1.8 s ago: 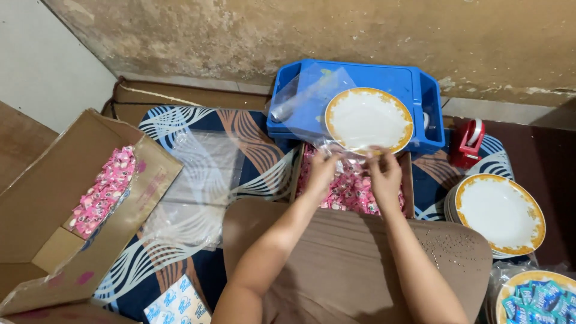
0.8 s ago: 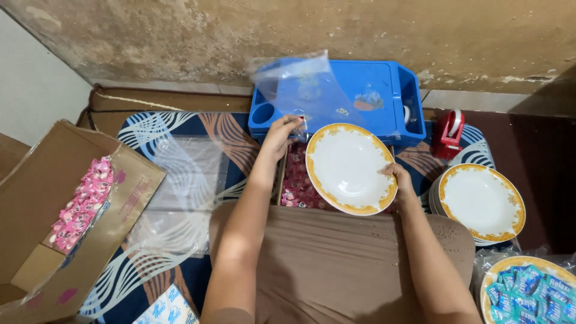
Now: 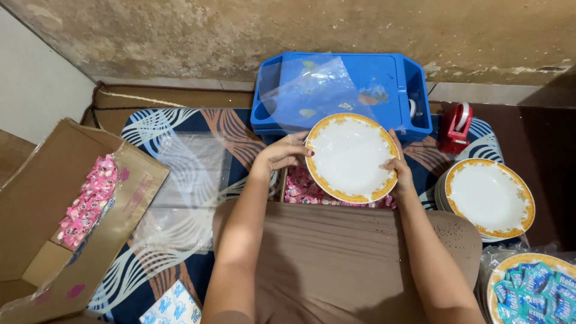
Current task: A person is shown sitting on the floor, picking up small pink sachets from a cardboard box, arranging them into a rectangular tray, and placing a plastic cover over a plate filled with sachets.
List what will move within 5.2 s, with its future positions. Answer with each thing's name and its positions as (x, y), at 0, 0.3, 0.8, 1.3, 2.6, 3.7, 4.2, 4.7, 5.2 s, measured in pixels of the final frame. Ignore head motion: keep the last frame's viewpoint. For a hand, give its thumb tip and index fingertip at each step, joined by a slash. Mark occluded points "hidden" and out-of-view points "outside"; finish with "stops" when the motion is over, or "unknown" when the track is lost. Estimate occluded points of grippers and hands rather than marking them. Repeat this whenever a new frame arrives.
white plate with orange rim: (352, 158) (355, 149) (352, 116) (352, 114) (346, 104) stops
pink candy sachets: hidden hidden hidden hidden hidden (302, 175) (295, 160) (351, 124) (345, 116)
left hand: (310, 154)/(316, 136) (309, 137)/(309, 129) (295, 128)/(297, 120) (316, 171)/(315, 155) (310, 178)/(309, 164) (309, 180)/(305, 162) (303, 160)/(294, 146) (346, 126)/(352, 125) (326, 124)/(328, 118)
right hand: (387, 162)/(392, 131) (389, 159)/(400, 129) (381, 133)/(399, 110) (393, 143)/(388, 141) (352, 139)/(353, 131) (359, 186)/(357, 173) (364, 177)/(371, 168) stops

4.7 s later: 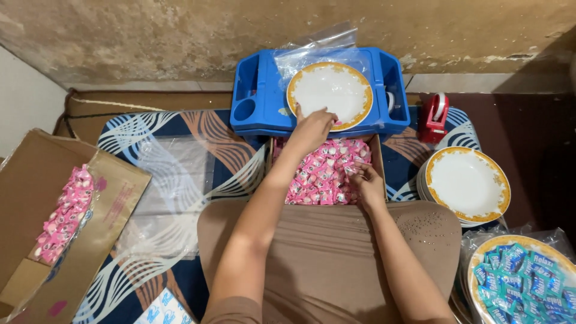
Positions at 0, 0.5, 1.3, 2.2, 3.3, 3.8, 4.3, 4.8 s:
pink candy sachets: (334, 120) (327, 112) (333, 108) (324, 114) (324, 114) (324, 114) (308, 108) (312, 91)
pink candy sachets: hidden hidden hidden (345, 171) (338, 109) (332, 86) stops
left hand: (330, 122)/(335, 121) (308, 120)/(310, 115) (321, 116)/(325, 110) (303, 185)/(301, 173) (296, 183)/(296, 177) (293, 182)/(294, 170) (289, 181)/(291, 169) (300, 187)/(298, 169)
right hand: (348, 174)/(355, 164) (352, 173)/(356, 163) (352, 173)/(355, 162) (335, 184)/(339, 172) (354, 117)/(350, 111) (324, 133)/(324, 125) (319, 113)/(320, 102) (351, 177)/(349, 170)

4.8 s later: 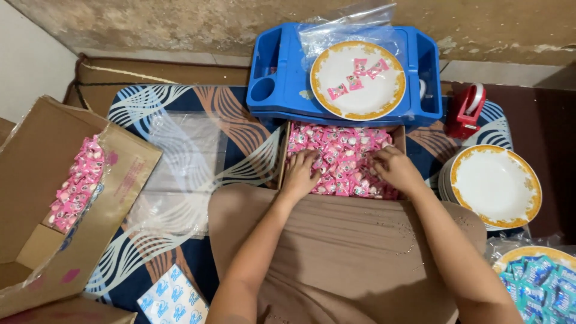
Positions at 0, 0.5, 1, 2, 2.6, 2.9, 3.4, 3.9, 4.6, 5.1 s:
pink candy sachets: hidden (317, 163) (309, 135) (339, 93) (349, 72) stops
pink candy sachets: hidden hidden hidden hidden hidden hidden hidden (370, 156) (372, 95) (372, 93)
left hand: (320, 172)/(318, 153) (316, 171)/(320, 159) (316, 141)/(318, 129) (366, 116)/(355, 100) (360, 89)/(358, 81) (335, 153)/(337, 147) (334, 169)/(328, 160) (318, 161)/(319, 157) stops
right hand: (376, 167)/(374, 158) (354, 182)/(351, 163) (355, 176)/(358, 167) (354, 176)/(358, 167) (366, 163)/(369, 155) (372, 161)/(371, 147) (355, 176)/(357, 166) (368, 158)/(362, 157) (387, 92)/(387, 90) (392, 88)/(403, 65)

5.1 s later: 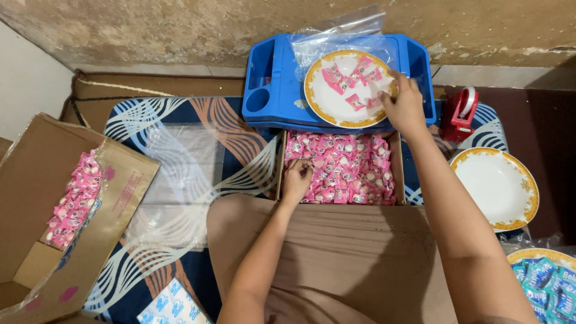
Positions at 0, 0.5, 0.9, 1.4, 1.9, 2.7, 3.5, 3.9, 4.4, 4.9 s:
pink candy sachets: (306, 168) (334, 157) (352, 111) (352, 106) (355, 113) stops
pink candy sachets: hidden hidden hidden hidden hidden hidden hidden hidden (306, 147) (335, 109)
pink candy sachets: hidden hidden hidden hidden hidden hidden (362, 164) (367, 160) (373, 154) (371, 155)
left hand: (311, 170)/(312, 166) (327, 163)/(328, 158) (332, 107)/(344, 97) (349, 120)/(347, 110) (335, 104)/(330, 93) (328, 186)/(325, 168) (315, 168)/(318, 164) (314, 167)/(314, 165) (316, 155)/(317, 151) (332, 107)/(327, 108)
right hand: (383, 96)/(391, 73) (339, 167)/(334, 149) (365, 123)/(363, 111) (360, 116)/(354, 107) (361, 109)/(355, 90) (347, 189)/(343, 164) (362, 171)/(354, 163) (367, 167)/(362, 158) (371, 159)/(368, 154) (373, 160)/(368, 153)

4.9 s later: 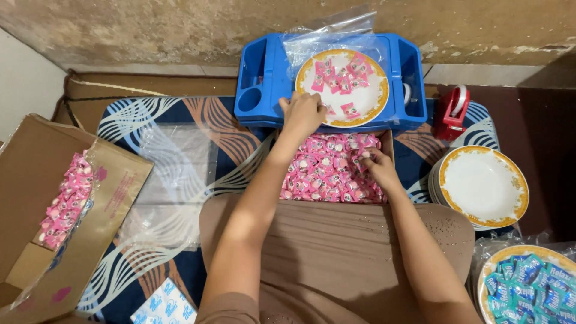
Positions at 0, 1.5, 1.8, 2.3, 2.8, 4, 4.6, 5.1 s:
pink candy sachets: (327, 110) (334, 100) (334, 100) (334, 100) hidden hidden hidden hidden
pink candy sachets: hidden (302, 152) (313, 102) (324, 98) (333, 102) (325, 105) hidden hidden
pink candy sachets: (364, 156) (365, 155) (365, 155) (365, 154) (367, 154) (368, 87) (352, 96) hidden
left hand: (323, 108)/(318, 109) (298, 159)/(302, 151) (304, 106)/(307, 99) (332, 123)/(330, 108) (324, 106)/(327, 101) (311, 177)/(308, 155) (308, 169)/(307, 164) (290, 166)/(293, 153)
right hand: (366, 160)/(361, 154) (364, 159)/(360, 152) (363, 161)/(360, 154) (365, 159)/(362, 149) (364, 157)/(364, 148) (379, 88)/(371, 80) (330, 123)/(332, 109) (342, 116)/(338, 105)

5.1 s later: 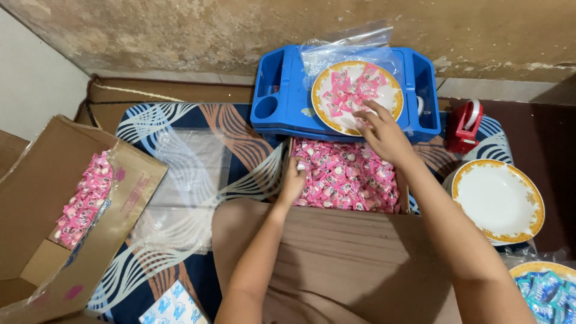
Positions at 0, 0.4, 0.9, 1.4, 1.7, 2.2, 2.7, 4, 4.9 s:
pink candy sachets: (301, 166) (300, 157) (340, 104) (340, 108) (336, 110) hidden hidden hidden hidden
pink candy sachets: hidden hidden hidden hidden hidden (361, 176) (377, 166) (381, 109) (376, 111)
pink candy sachets: hidden hidden hidden hidden hidden hidden (313, 162) (309, 169) (344, 142)
left hand: (304, 174)/(306, 161) (304, 163)/(302, 148) (336, 117)/(351, 107) (347, 136)/(348, 113) (323, 182)/(328, 160) (320, 176)/(325, 168) (316, 179)/(311, 149) (314, 176)/(312, 158) (344, 151)/(335, 131)
right hand: (357, 127)/(354, 115) (387, 178)/(384, 170) (385, 178)/(381, 172) (379, 184)/(376, 174) (369, 181)/(369, 158) (361, 188)/(354, 177) (377, 170)/(376, 162) (382, 114)/(380, 108) (361, 145)/(358, 131)

